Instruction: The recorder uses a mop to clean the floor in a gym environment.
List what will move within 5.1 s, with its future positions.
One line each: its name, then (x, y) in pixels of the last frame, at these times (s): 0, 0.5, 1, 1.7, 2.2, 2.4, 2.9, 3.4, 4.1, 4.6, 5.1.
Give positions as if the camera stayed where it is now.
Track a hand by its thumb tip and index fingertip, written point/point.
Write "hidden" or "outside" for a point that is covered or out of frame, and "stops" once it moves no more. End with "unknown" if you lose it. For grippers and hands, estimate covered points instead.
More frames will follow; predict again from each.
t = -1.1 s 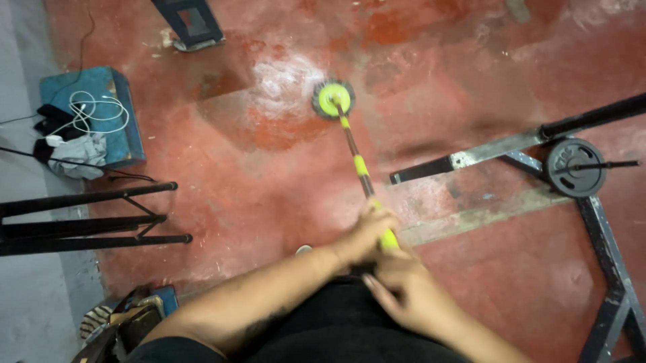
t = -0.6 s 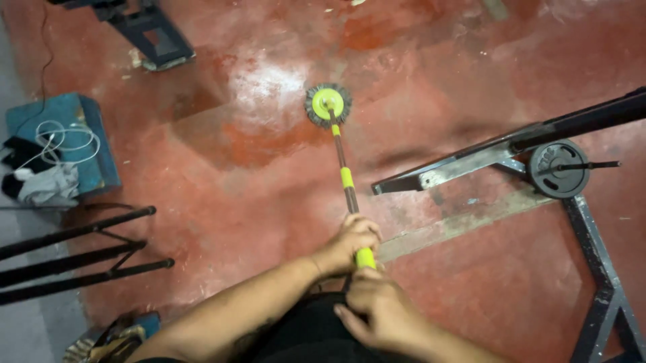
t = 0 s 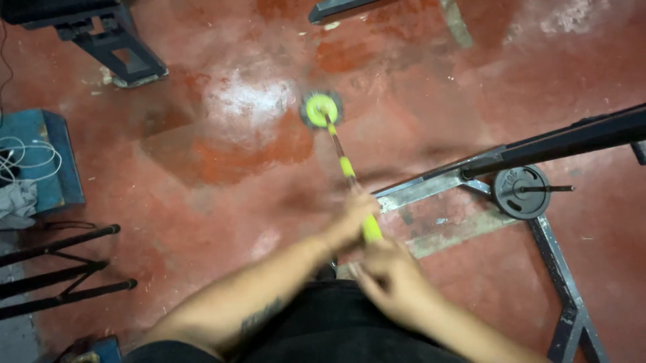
spin mop with neon yellow-green and metal handle: (346, 166) (342, 157) (323, 211) (300, 256) (366, 326) (358, 289) (334, 328) (317, 327) outside (324, 302) outside
left hand: (376, 219)/(373, 217) (368, 205)/(365, 201) (364, 254)/(364, 248) (340, 293)/(340, 282) outside/(398, 357) (381, 325)/(382, 317) (367, 362)/(376, 348) outside outside outside/(364, 352) outside
right hand: (351, 272)/(366, 278) (350, 249)/(360, 250) (355, 341)/(377, 340) outside outside outside outside outside outside outside outside

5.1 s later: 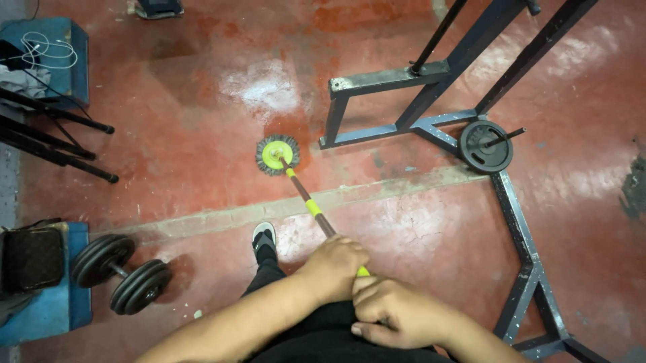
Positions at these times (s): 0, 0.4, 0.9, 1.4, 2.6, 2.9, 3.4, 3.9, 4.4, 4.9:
spin mop with neon yellow-green and metal handle: (313, 207) (300, 170) (306, 187) (291, 182) (189, 124) (193, 133) (184, 107) (135, 49) (147, 50) (160, 91)
left hand: (368, 279)/(360, 265) (340, 225)/(335, 218) (347, 257)/(345, 240) (335, 244)/(329, 230) (234, 164)/(230, 151) (244, 177)/(240, 159) (239, 152)/(230, 130) (192, 106)/(168, 71) (200, 107)/(168, 74) (219, 129)/(210, 111)
right hand: (355, 329)/(382, 321) (330, 261)/(343, 257) (338, 311)/(356, 296) (326, 284)/(340, 278) (233, 182)/(218, 161) (250, 190)/(225, 172) (224, 152)/(220, 130) (164, 86)/(169, 78) (192, 96)/(187, 84) (219, 125)/(206, 117)

